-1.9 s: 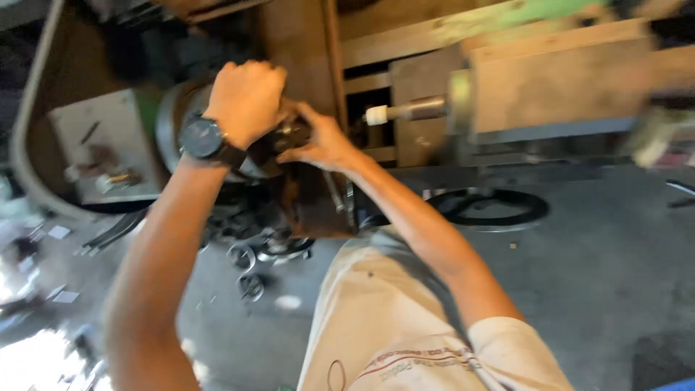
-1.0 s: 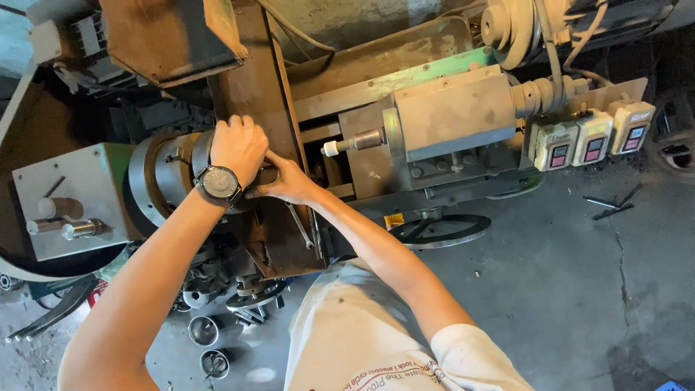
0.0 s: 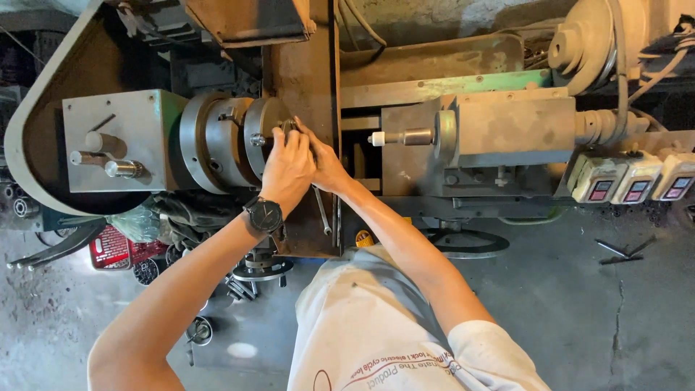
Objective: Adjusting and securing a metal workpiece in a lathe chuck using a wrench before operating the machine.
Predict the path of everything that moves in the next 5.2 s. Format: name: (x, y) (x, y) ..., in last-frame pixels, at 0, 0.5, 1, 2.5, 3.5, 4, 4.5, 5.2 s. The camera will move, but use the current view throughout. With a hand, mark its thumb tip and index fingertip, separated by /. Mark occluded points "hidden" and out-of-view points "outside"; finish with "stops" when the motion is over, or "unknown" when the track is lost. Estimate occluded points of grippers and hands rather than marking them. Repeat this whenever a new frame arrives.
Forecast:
round steel lathe chuck: (226, 143) (226, 143) (226, 143) (221, 149) (246, 138) (242, 140) (238, 142) (247, 137)
small combination wrench: (321, 210) (321, 210) (321, 210) (313, 215) (303, 156) (298, 156) (313, 156) (300, 159)
left hand: (307, 148)/(301, 151) (308, 150)/(305, 140) (306, 147)/(305, 133) (169, 160)/(163, 149) (193, 114)/(176, 102) (188, 127)/(169, 113) (186, 138)/(163, 127) (195, 115)/(175, 104)
right hand: (287, 169)/(294, 121) (290, 166)/(294, 124) (309, 149)/(305, 149) (300, 220)/(303, 219) (300, 176)/(295, 146) (297, 177)/(286, 148) (307, 176)/(304, 149) (296, 177)/(291, 151)

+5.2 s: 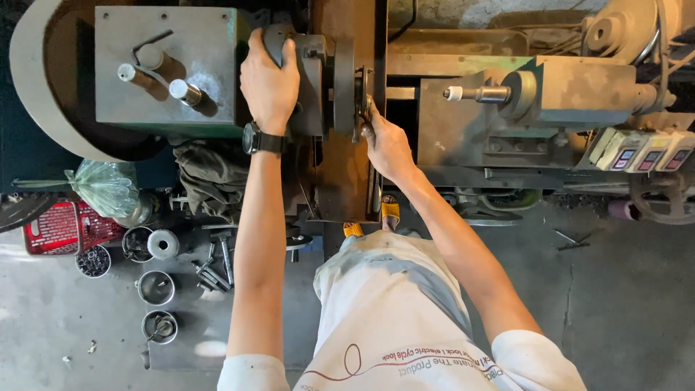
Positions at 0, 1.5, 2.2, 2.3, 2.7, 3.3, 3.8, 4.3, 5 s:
round steel lathe chuck: (311, 85) (310, 83) (308, 79) (309, 79) (311, 81) (309, 84) (308, 86) (325, 76) (342, 74)
small combination wrench: (368, 112) (367, 106) (379, 108) (373, 105) (367, 110) (360, 188) stops
left hand: (288, 41)/(259, 28) (284, 60)/(259, 46) (291, 101)/(263, 78) (290, 65)/(271, 41) (285, 59)/(259, 44) (286, 61)/(266, 44) (289, 33)/(263, 39) (301, 53)/(280, 49) (297, 37)/(294, 28)
right hand: (366, 129)/(369, 100) (366, 127)/(366, 101) (376, 124)/(379, 102) (371, 124)/(372, 97) (367, 126)/(367, 101) (374, 153)/(369, 146) (369, 192)/(369, 186) (410, 177)/(413, 168) (379, 211)/(381, 215)

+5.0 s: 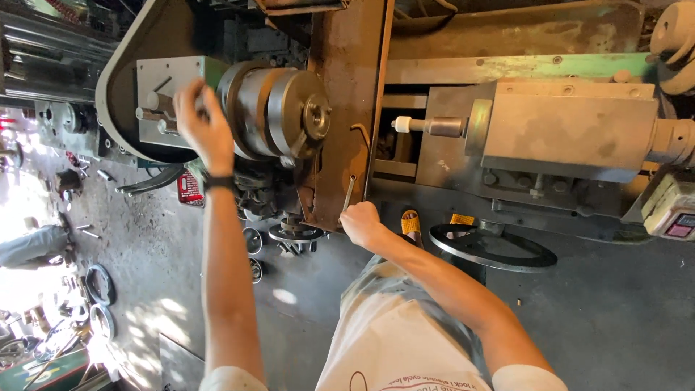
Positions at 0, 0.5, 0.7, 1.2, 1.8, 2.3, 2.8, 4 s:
straight metal rod: hidden (362, 210) (372, 211) (327, 59) (302, 43) (301, 44) (375, 165) (429, 236)
left hand: (206, 89)/(204, 81) (239, 144)/(221, 138) (259, 172)/(240, 163) (242, 64)/(238, 59) (234, 72)/(225, 76) (232, 72)/(225, 77) (247, 156)/(231, 149) (226, 141)/(210, 131)
right hand: (354, 226)/(355, 229) (353, 240)/(358, 232) (363, 224)/(370, 224) (317, 42)/(332, 63) (285, 36)/(286, 28) (287, 48)/(295, 55) (354, 169)/(353, 177) (404, 238)/(405, 241)

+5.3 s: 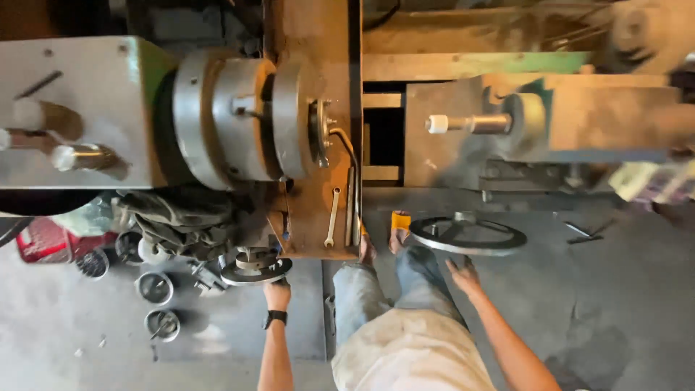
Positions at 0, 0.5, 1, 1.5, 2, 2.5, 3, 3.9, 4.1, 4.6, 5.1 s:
round steel lathe chuck: (241, 119) (241, 119) (241, 119) (241, 119) (241, 119) (241, 119) (247, 125) (261, 137) (261, 137) (261, 137) (271, 118)
straight metal rod: (351, 206) (351, 206) (351, 206) (351, 206) (351, 206) (351, 206) (351, 206) (351, 206) (351, 206) (357, 213) (362, 220)
small handwheel with crank: (256, 270) (256, 274) (264, 276) (263, 278) (260, 274) (260, 275) (272, 275) (266, 281) (266, 272) (280, 298) (280, 298)
large handwheel with crank: (467, 235) (470, 245) (478, 245) (479, 244) (478, 243) (482, 233) (483, 238) (486, 260) (491, 270) (488, 302) (488, 302)
grinding spindle carriage with motor: (614, 119) (574, 136) (545, 129) (510, 140) (473, 142) (469, 133) (448, 109) (470, 108) (480, 118) (478, 141) (478, 141)
left hand: (280, 273)/(270, 268) (282, 298)/(281, 286) (269, 285)/(267, 278) (296, 293)/(296, 291) (295, 288)/(292, 286) (298, 284)/(291, 283) unknown
right hand: (447, 259)/(466, 256) (415, 225)/(406, 221) (442, 250)/(440, 241) (425, 246)/(433, 232) (521, 266)/(525, 270) (499, 271)/(488, 272) (558, 266)/(543, 281) (502, 252)/(499, 253) (424, 244)/(424, 246) (336, 227)/(333, 219) (357, 200)/(354, 192)

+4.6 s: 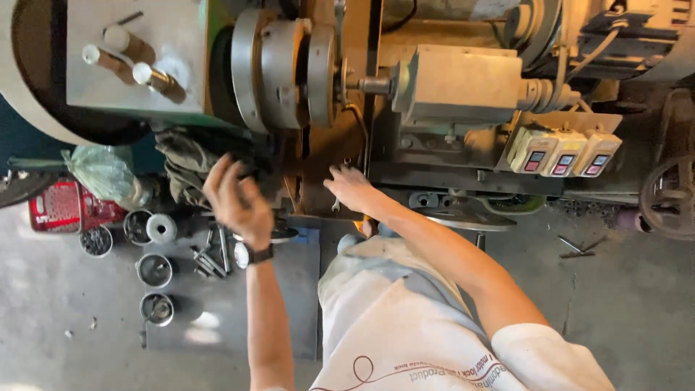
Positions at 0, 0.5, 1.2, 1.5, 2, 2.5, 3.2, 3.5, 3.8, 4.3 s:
straight metal rod: (357, 184) (358, 189) (369, 177) (366, 195) (511, 55) (507, 54) (514, 50) stops
small handwheel with crank: (277, 234) (277, 234) (255, 241) (248, 260) (248, 260) (248, 260) (248, 260) (248, 260) (248, 260) (257, 237)
left hand: (239, 173)/(233, 163) (264, 13)/(244, 13) (270, 228)/(242, 232) (207, 225)/(188, 224) (274, 3)/(252, 1) (263, 124)/(237, 111) (198, 215)/(193, 207) (270, 16)/(249, 11) (260, 14)/(237, 12) (245, 225)/(231, 226)
right hand: (334, 184)/(332, 179) (356, 165)/(353, 159) (356, 189)/(361, 188) (362, 200)/(364, 198) (492, 53)/(502, 40) (492, 45)/(495, 36) (501, 45)/(499, 38) (504, 45)/(504, 37) (503, 46)/(501, 38) (503, 44)/(496, 41)

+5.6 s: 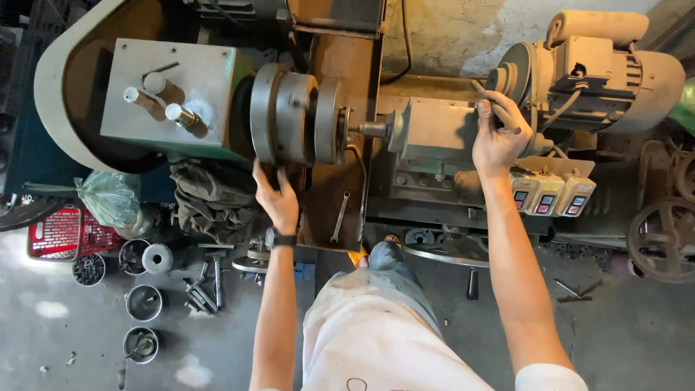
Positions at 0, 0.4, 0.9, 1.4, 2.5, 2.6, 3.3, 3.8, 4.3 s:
straight metal rod: (495, 106) (497, 103) (495, 101) (497, 93) (427, 27) (474, 40) (486, 67) stops
left hand: (275, 169)/(255, 156) (283, 67)/(260, 60) (279, 178)/(263, 160) (282, 71)/(271, 56) (275, 76)/(258, 74) (272, 103)/(253, 92) (286, 68)/(263, 67) (254, 239)/(236, 238) (205, 227)/(196, 219)
right hand: (485, 97)/(482, 94) (491, 99)/(482, 97) (489, 96)/(482, 92) (491, 89)/(488, 82) (444, 10)/outside (456, 41)/(458, 43) (476, 64)/(477, 72) (475, 63)/(474, 65) (477, 62)/(476, 71)

